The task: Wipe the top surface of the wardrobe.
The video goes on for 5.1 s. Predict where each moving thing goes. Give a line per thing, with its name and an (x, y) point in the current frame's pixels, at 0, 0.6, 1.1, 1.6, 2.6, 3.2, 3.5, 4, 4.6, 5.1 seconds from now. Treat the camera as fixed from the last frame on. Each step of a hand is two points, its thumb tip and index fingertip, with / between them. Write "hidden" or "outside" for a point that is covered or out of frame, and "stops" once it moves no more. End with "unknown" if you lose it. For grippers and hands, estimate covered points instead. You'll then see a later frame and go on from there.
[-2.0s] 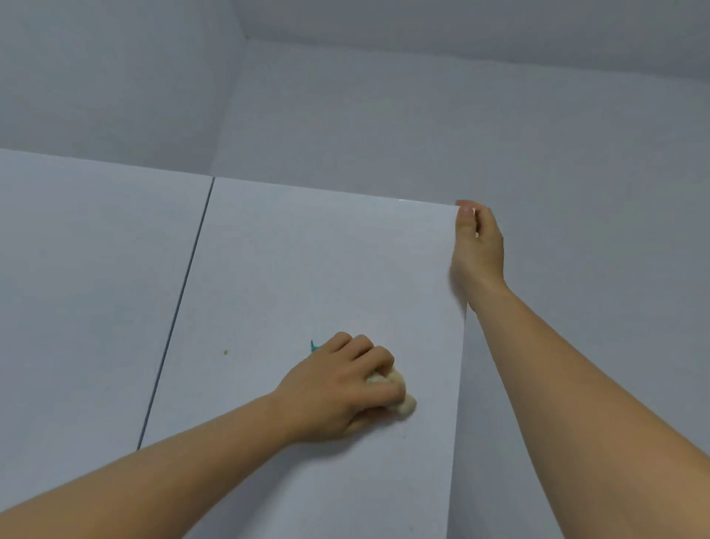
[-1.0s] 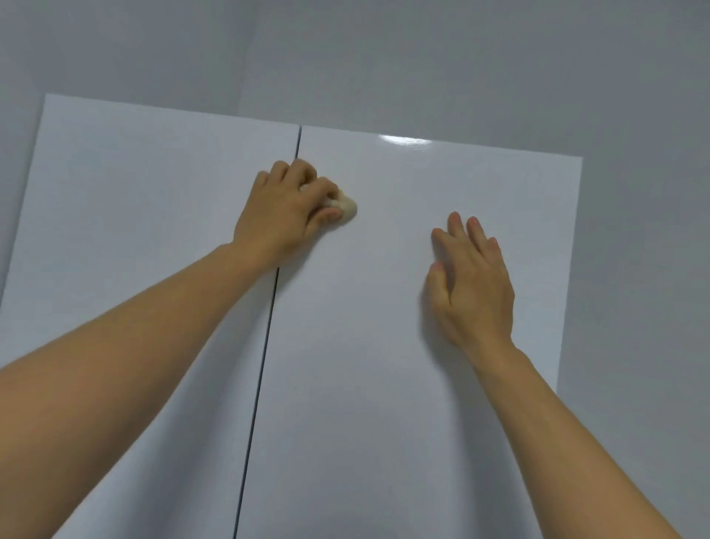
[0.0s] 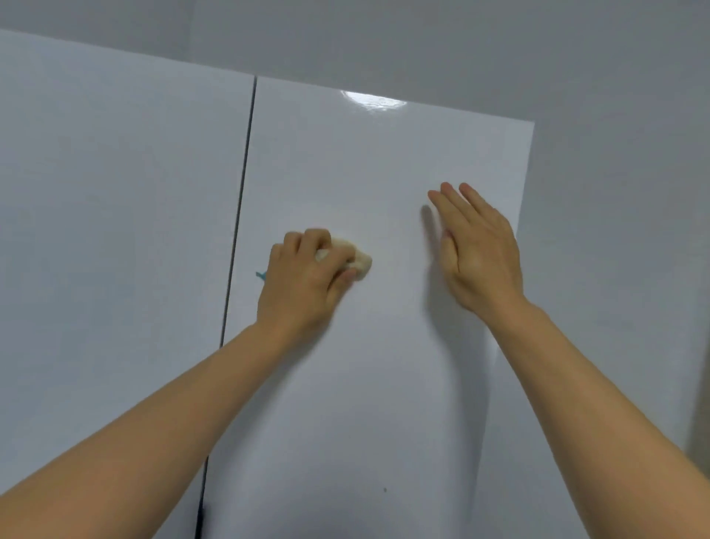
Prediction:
pale yellow cloth with teal trim: (335, 253) (405, 214) (439, 269) (456, 345) (462, 410) (332, 405) (266, 319) (246, 366) (283, 399) (376, 488)
left hand: (348, 268)/(347, 258) (416, 219)/(409, 213) (443, 284)/(445, 274) (448, 352)/(459, 352) (459, 417)/(472, 419) (325, 425)/(355, 410) (256, 335)/(277, 319) (228, 388)/(265, 369) (270, 416)/(296, 400) (359, 489)/(385, 491)
right hand: (455, 231)/(440, 193) (501, 250)/(481, 254) (503, 253)/(481, 257) (502, 252)/(485, 252) (502, 256)/(485, 258) (431, 384)/(415, 340) (376, 406)/(369, 353) (364, 414)/(362, 359) (349, 500)/(333, 456) (488, 510)/(477, 496)

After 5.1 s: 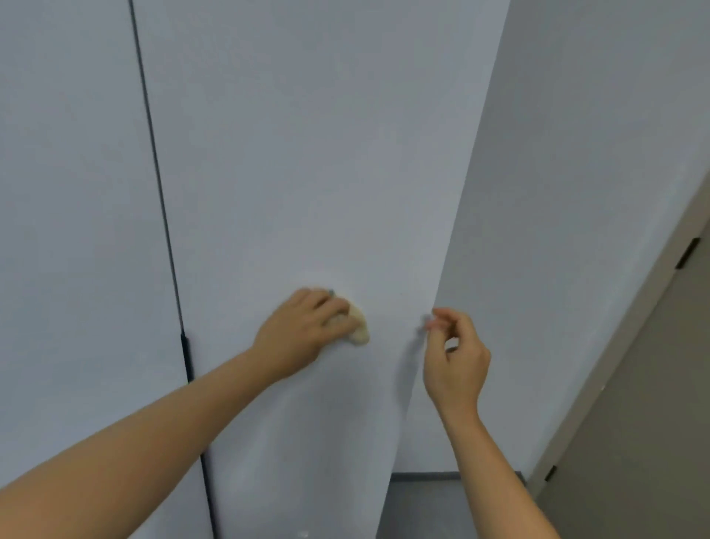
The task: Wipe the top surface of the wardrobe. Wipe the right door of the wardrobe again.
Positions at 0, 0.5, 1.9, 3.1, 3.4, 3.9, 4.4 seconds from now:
pale yellow cloth with teal trim: (343, 315) (391, 318) (270, 279) (225, 239) (233, 250) (240, 374) (233, 324)
left hand: (327, 317)/(351, 316) (366, 317)/(396, 318) (271, 273)/(262, 244) (148, 247)/(144, 200) stops
right hand: (440, 323)/(432, 315) (441, 252)/(441, 249) (323, 338)/(327, 307) (240, 241)/(235, 221) (213, 262)/(226, 242) (238, 389)/(227, 379) (231, 335)/(223, 326)

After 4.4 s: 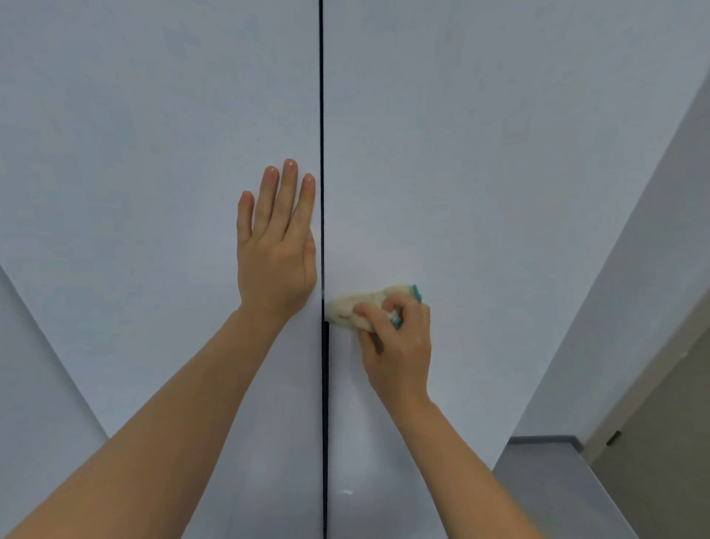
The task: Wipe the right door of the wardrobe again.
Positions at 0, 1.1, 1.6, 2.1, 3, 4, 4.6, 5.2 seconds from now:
pale yellow cloth with teal trim: (372, 308) (538, 365) (483, 378) (441, 378) (365, 409) (447, 421) (444, 410) (385, 341)
left hand: (295, 227)/(297, 173) (365, 361)/(361, 297) (350, 381)/(347, 321) (322, 341)/(304, 299) (317, 346)/(300, 305) (340, 432)/(338, 402) (334, 443)/(328, 411) (330, 450)/(325, 413)
right hand: (369, 320)/(363, 311) (535, 365)/(549, 358) (481, 383)/(493, 374) (436, 378)/(451, 374) (369, 417)/(376, 404) (449, 424)/(458, 417) (447, 420)/(457, 409) (388, 350)/(387, 338)

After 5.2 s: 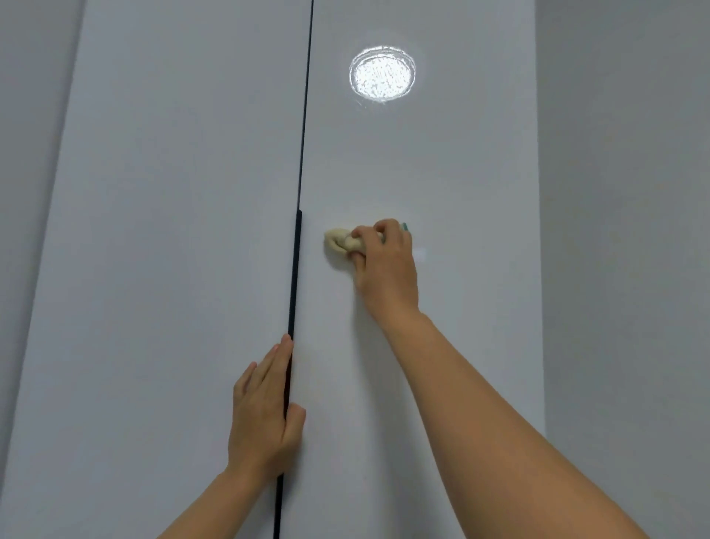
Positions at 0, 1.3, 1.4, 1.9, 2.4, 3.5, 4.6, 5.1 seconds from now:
pale yellow cloth with teal trim: (357, 241) (500, 367) (497, 450) (460, 400) (365, 439) outside (311, 500) (320, 393)
left hand: (289, 404)/(290, 338) (316, 431)/(320, 380) (324, 447)/(328, 393) (306, 476)/(320, 417) (288, 447)/(285, 396) outside/(272, 504) outside/(272, 507) outside/(271, 505)
right hand: (361, 252)/(359, 238) (507, 374)/(507, 356) (501, 456)/(501, 436) (463, 407)/(468, 387) (371, 458)/(365, 433) outside/(368, 534) (319, 521)/(303, 495) (329, 398)/(322, 382)

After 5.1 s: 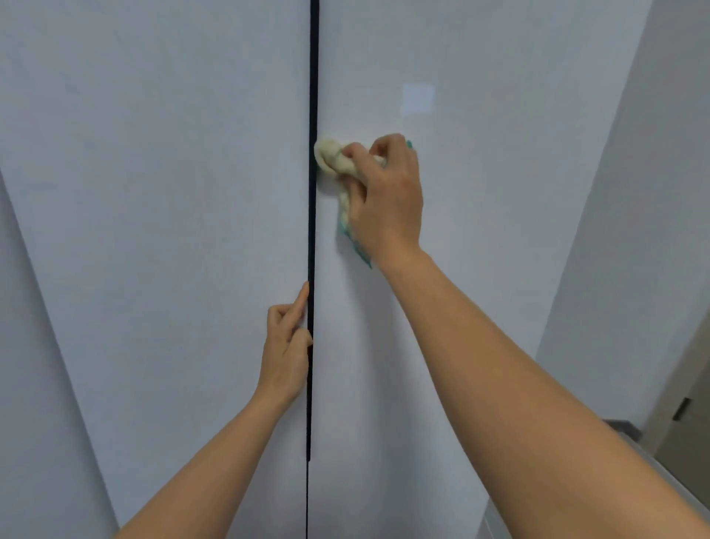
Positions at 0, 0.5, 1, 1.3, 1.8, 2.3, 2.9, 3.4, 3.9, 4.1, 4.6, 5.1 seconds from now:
pale yellow cloth with teal trim: (352, 170) (475, 317) (447, 348) (439, 354) (483, 365) (426, 377) (370, 392) (494, 417) (397, 433) (420, 423) (383, 417) (369, 426)
left hand: (299, 329)/(304, 280) (307, 338)/(303, 283) (304, 341)/(303, 286) (313, 346)/(305, 287) (315, 353)/(310, 295) (303, 350)/(307, 296) (300, 408)/(295, 373) (317, 433)/(309, 400) (330, 447)/(306, 400) (322, 450)/(308, 404) (308, 454)/(309, 405) (313, 452)/(308, 402)
right hand: (362, 176)/(353, 159) (484, 327)/(483, 304) (457, 353)/(468, 335) (432, 357)/(449, 349) (478, 369)/(497, 363) (432, 385)/(441, 367) (379, 403)/(379, 382) (492, 420)/(510, 414) (402, 441)/(404, 423) (420, 430)/(430, 415) (387, 431)/(393, 411) (379, 435)/(379, 417)

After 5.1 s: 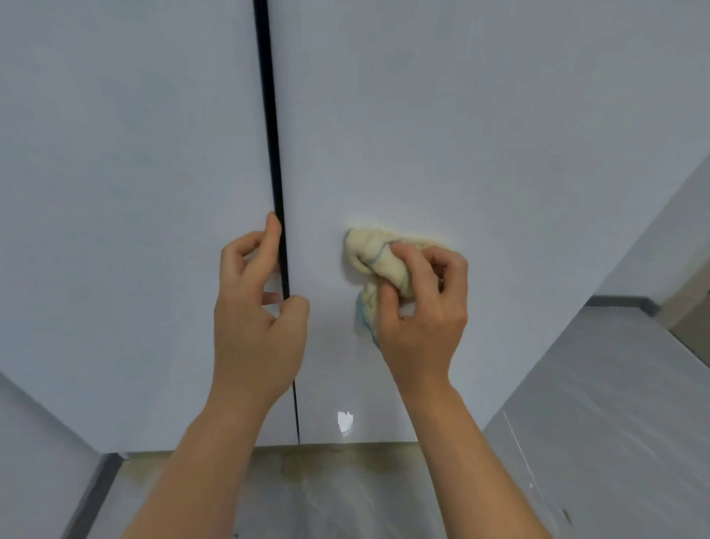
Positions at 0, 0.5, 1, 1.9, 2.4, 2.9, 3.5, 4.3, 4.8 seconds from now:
pale yellow cloth with teal trim: (384, 264) (336, 254) (350, 330) (512, 311) (423, 337) (515, 372) (296, 367) (365, 396) (469, 406)
left hand: (291, 295)/(275, 211) (236, 277)/(272, 221) (234, 278)/(271, 217) (285, 298)/(280, 220) (274, 329)/(285, 326) (261, 329)/(273, 327) (232, 311)/(263, 327) (286, 313)/(292, 319) (257, 292)/(288, 317)
right hand: (400, 278)/(402, 248) (352, 264)/(349, 238) (369, 330)/(353, 318) (510, 316)/(534, 309) (431, 341)/(447, 324) (511, 372)/(525, 375) (306, 381)/(314, 360) (359, 405)/(378, 389) (468, 406)/(484, 407)

